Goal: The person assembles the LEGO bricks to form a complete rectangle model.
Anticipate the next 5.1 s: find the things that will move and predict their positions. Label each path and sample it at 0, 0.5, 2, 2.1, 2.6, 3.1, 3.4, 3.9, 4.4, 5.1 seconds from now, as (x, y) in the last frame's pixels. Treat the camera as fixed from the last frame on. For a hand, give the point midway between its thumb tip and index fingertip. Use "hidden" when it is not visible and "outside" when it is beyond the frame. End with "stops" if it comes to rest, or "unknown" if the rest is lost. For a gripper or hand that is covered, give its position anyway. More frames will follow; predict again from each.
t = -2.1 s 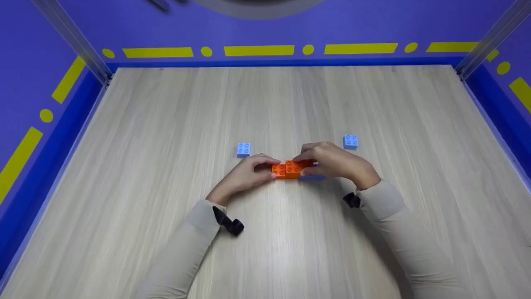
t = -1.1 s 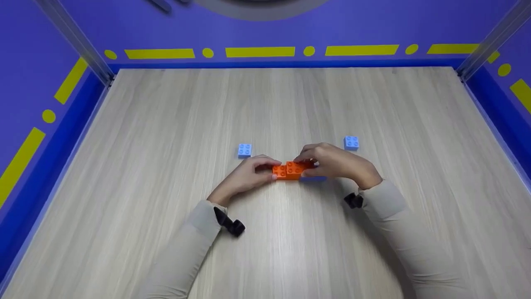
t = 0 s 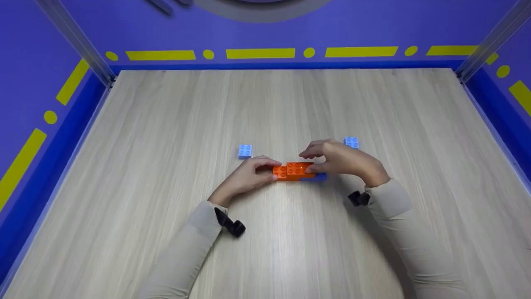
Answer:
right hand: (307, 168) (315, 159) (344, 143) (345, 143) (348, 144) (351, 145) stops

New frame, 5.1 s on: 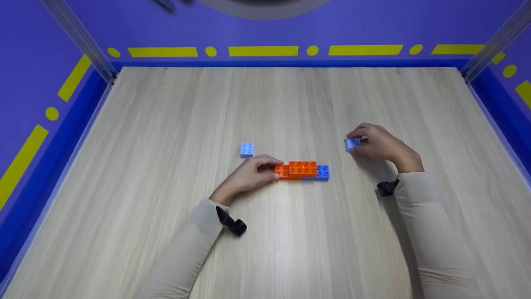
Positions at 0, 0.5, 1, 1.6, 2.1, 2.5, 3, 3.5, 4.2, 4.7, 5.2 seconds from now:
small light blue LEGO brick: (352, 145) (349, 145) (346, 146) (342, 147) (340, 147) (339, 148) (335, 151) (332, 153) (329, 157) (327, 160) (325, 164)
right hand: (353, 148) (351, 148) (347, 149) (344, 149) (342, 150) (339, 152) (336, 154) (333, 156) (330, 160) (328, 164) (325, 169)

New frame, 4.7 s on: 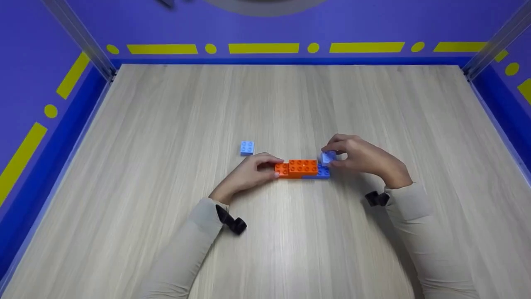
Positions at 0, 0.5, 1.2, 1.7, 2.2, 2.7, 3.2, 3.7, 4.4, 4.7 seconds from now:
right hand: (328, 162) (326, 167) (326, 171) stops

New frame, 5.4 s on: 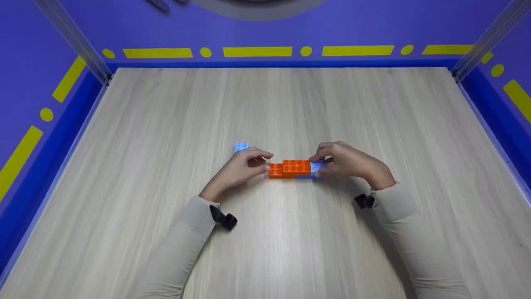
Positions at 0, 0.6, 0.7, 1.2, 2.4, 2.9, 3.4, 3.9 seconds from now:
left hand: (274, 166) (259, 151) (255, 150) (249, 151) (244, 153) (245, 153) (247, 154) (251, 155)

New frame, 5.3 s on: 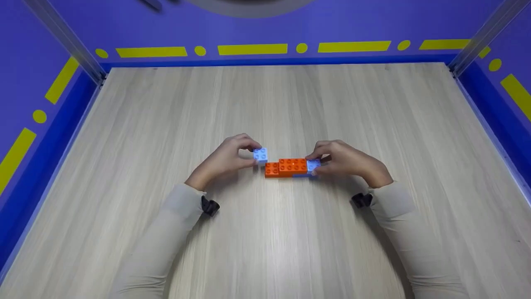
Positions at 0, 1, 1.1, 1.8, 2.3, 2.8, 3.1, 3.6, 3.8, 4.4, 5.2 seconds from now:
small light blue LEGO brick: (261, 156) (268, 162) (269, 162) stops
left hand: (262, 159) (271, 165) (271, 165) (272, 167) stops

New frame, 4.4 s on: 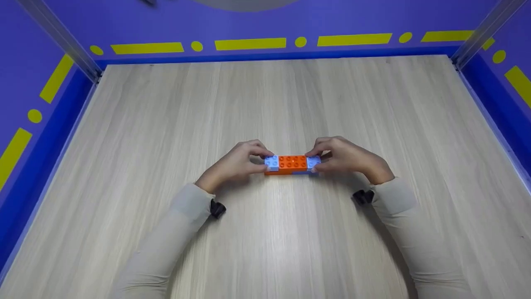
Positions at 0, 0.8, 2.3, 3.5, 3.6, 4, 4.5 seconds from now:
orange and blue LEGO assembly: (293, 165) (293, 165) (293, 165) (291, 163) (291, 162) (291, 152) (292, 142)
small light blue LEGO brick: (314, 163) (313, 163) (313, 163) (312, 161) (312, 159) (311, 150) (312, 140)
small light blue LEGO brick: (271, 163) (271, 163) (271, 163) (271, 161) (270, 160) (271, 150) (273, 141)
left hand: (274, 166) (274, 166) (275, 168) (274, 165) (274, 163) (274, 153) (275, 144)
right hand: (314, 167) (314, 167) (313, 168) (311, 167) (311, 165) (311, 155) (310, 143)

